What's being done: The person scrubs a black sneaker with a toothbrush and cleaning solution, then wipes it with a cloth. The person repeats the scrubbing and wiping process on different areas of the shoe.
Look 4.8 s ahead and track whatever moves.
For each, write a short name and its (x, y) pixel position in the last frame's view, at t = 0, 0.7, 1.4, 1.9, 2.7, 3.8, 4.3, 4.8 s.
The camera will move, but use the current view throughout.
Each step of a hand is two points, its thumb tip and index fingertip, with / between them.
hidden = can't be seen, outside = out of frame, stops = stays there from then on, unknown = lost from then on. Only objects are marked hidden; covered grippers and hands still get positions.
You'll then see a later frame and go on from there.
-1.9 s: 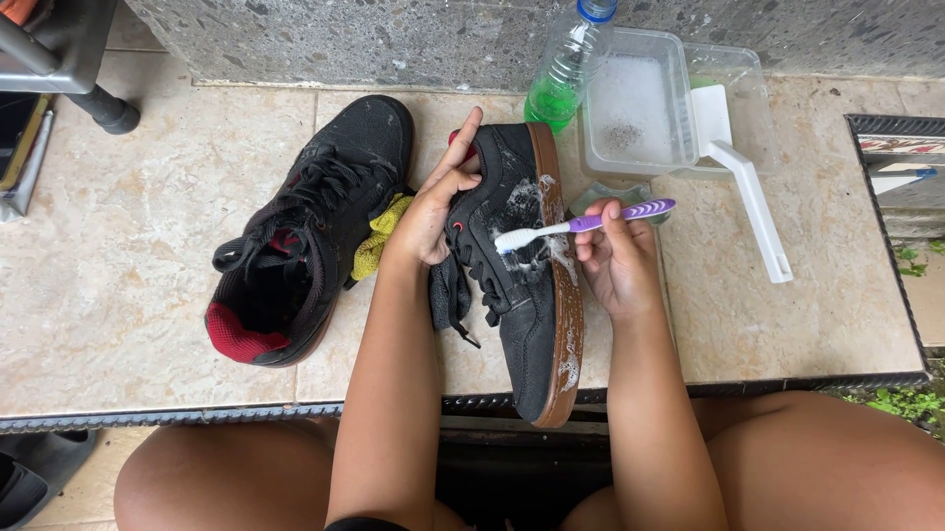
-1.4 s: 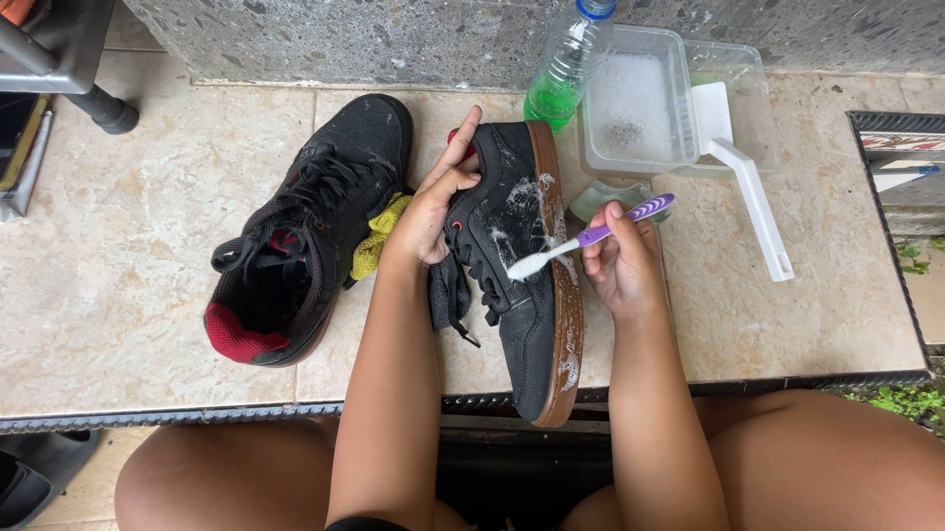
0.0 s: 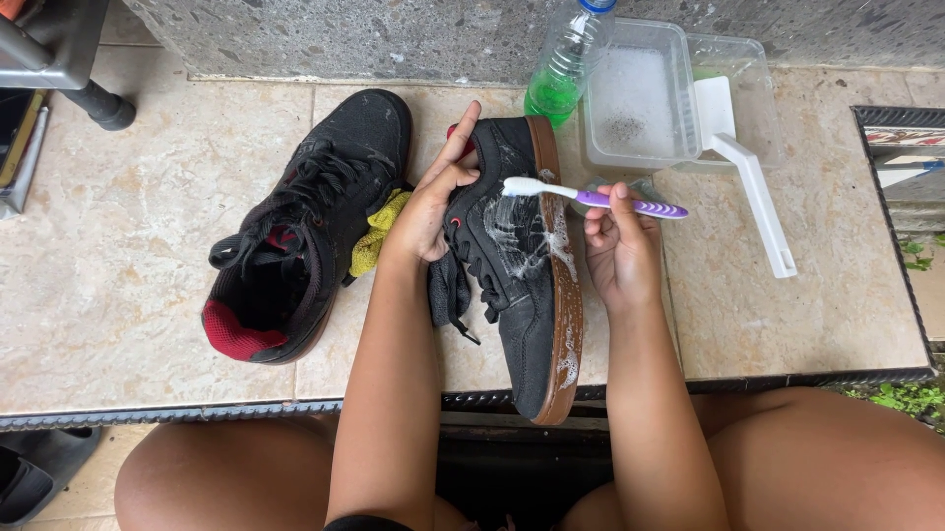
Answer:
purple and white toothbrush: (594, 198) (651, 199) (630, 199) (607, 211) (598, 202) (605, 198) (618, 204) (721, 231)
right hand: (618, 186)/(601, 189) (689, 190)/(663, 193) (662, 195)/(640, 191) (635, 196)/(616, 202) (619, 192)/(605, 190) (625, 190)/(612, 187) (644, 192)/(625, 195) (753, 225)/(725, 226)

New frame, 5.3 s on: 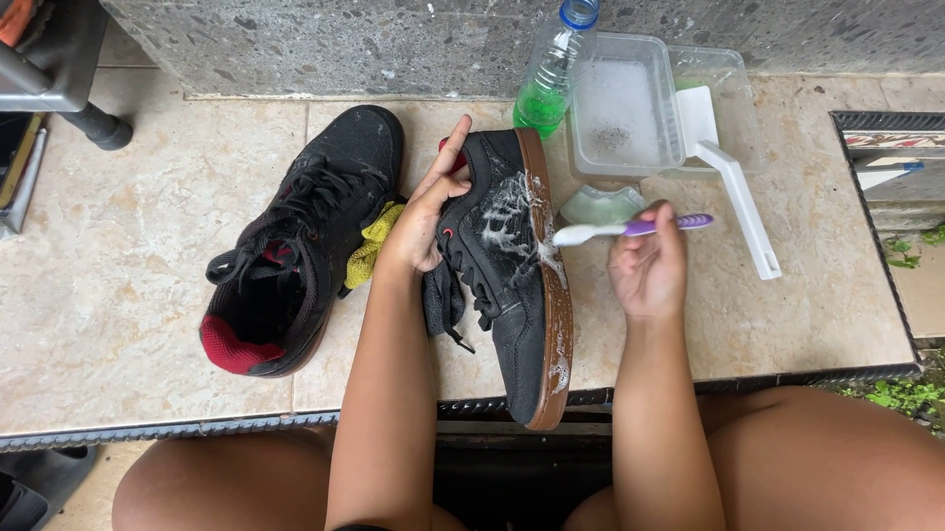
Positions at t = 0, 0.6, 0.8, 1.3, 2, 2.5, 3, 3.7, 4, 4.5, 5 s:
purple and white toothbrush: (632, 229) (601, 262) (601, 266) (694, 235) (590, 238) (585, 248) (586, 250) (610, 234) (611, 235) (605, 205) (601, 230)
right hand: (674, 207)/(650, 217) (627, 233)/(612, 249) (623, 234)/(611, 252) (730, 224)/(701, 231) (624, 211)/(602, 225) (610, 218)/(591, 234) (612, 215)/(593, 234) (638, 202)/(619, 222) (639, 203)/(621, 225) (635, 197)/(611, 196) (631, 205)/(611, 220)

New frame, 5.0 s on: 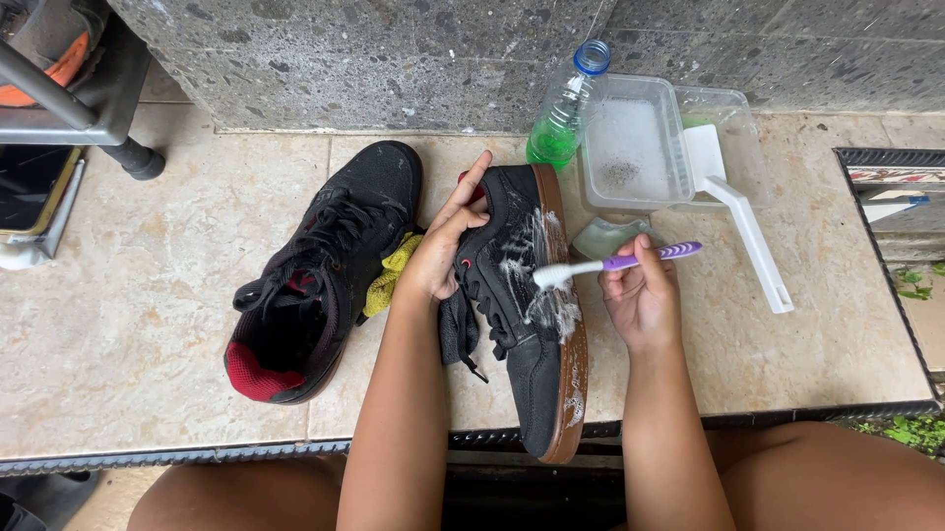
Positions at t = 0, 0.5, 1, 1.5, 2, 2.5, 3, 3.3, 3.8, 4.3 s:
black sneaker with gum sole: (526, 310) (526, 309) (527, 310) (526, 310) (519, 311) (528, 305) (519, 287) (530, 311) stops
purple and white toothbrush: (617, 263) (617, 255) (624, 239) (635, 242) (620, 300) (648, 268) (688, 248) (669, 196) (724, 218) (648, 297)
gray and yellow cloth: (388, 274) (388, 274) (388, 274) (388, 274) (388, 274) (388, 274) (388, 274) (388, 274) (452, 308) (433, 328)
left hand: (486, 223)/(484, 158) (485, 225)/(482, 160) (486, 224)/(483, 161) (485, 223)/(483, 161) (482, 226)/(480, 164) (479, 220)/(471, 157) (427, 210)/(421, 168) (424, 244)/(436, 216) (417, 292)/(414, 225) (419, 307)/(411, 291)
right hand: (647, 238)/(626, 252) (640, 237)/(628, 244) (653, 232)/(631, 229) (665, 231)/(641, 233) (640, 262)/(623, 287) (685, 242)/(660, 255) (705, 223)/(689, 243) (675, 185)/(659, 188) (759, 218)/(737, 220) (691, 285)/(683, 313)

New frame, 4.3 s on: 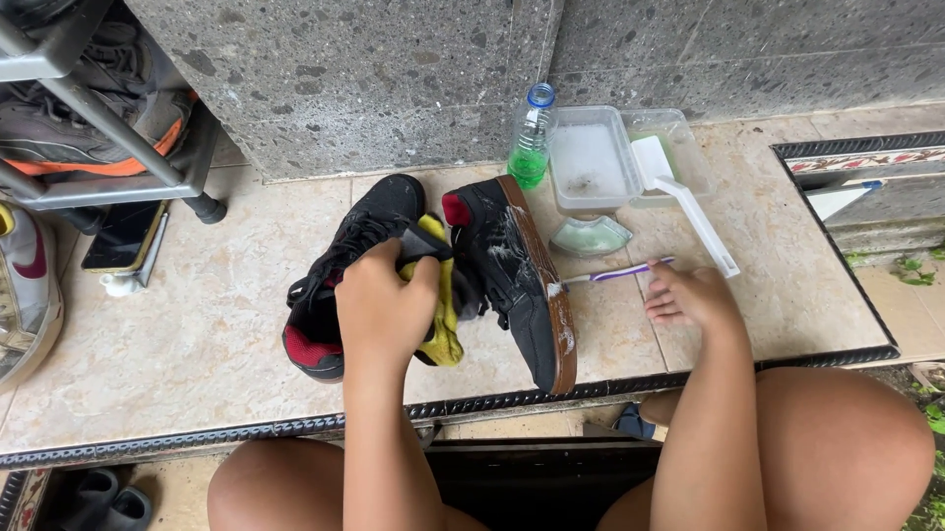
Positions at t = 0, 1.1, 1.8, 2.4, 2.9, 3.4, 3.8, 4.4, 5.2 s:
black sneaker with gum sole: (517, 279) (525, 293) (492, 303) (508, 320) (509, 314) (507, 321) (493, 302) (494, 288) (499, 289)
purple and white toothbrush: (617, 273) (578, 244) stops
gray and yellow cloth: (437, 295) (661, 240) (556, 297) (524, 263) (554, 270) (531, 295) (507, 324) (504, 322) (523, 321)
left hand: (423, 270)/(418, 266) (507, 202)/(488, 181) (482, 222)/(453, 171) (466, 215)/(456, 200) (464, 216)/(452, 194) (458, 220)/(444, 186) (454, 215)/(445, 192) (456, 216)/(455, 197) (456, 218)/(458, 198)
right hand: (649, 258)/(652, 287) (715, 190)/(706, 166) (570, 265)/(561, 261) (518, 254)/(504, 241) (578, 213)/(564, 220) (524, 270)/(511, 280) (508, 290)/(493, 353) (498, 342)/(482, 323) (545, 331)/(559, 316)

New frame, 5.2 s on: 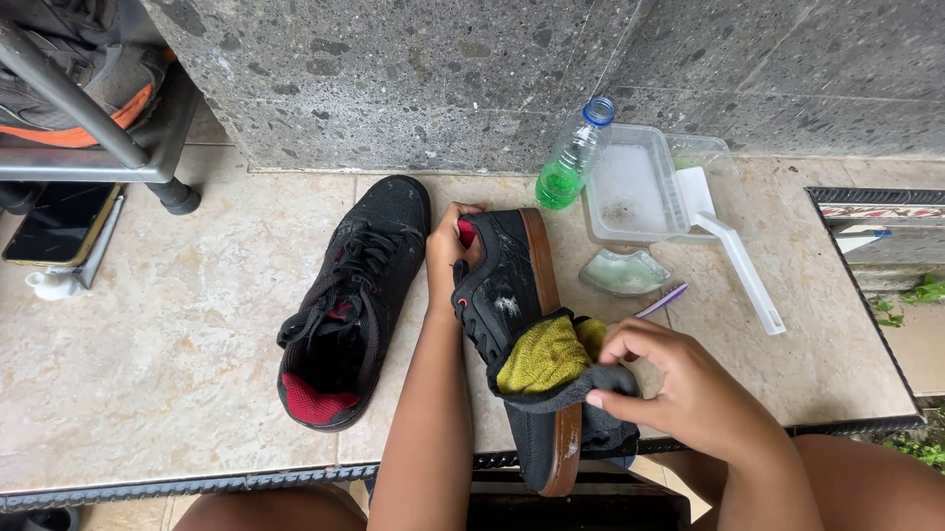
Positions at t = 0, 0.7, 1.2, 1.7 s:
black sneaker with gum sole: (514, 317) (522, 342) (518, 344) (524, 349)
gray and yellow cloth: (561, 376) (608, 335) (597, 378) (587, 343)
right hand: (593, 397)/(610, 380) (633, 301)/(621, 280) (614, 391)/(565, 394) (585, 299)/(540, 279)

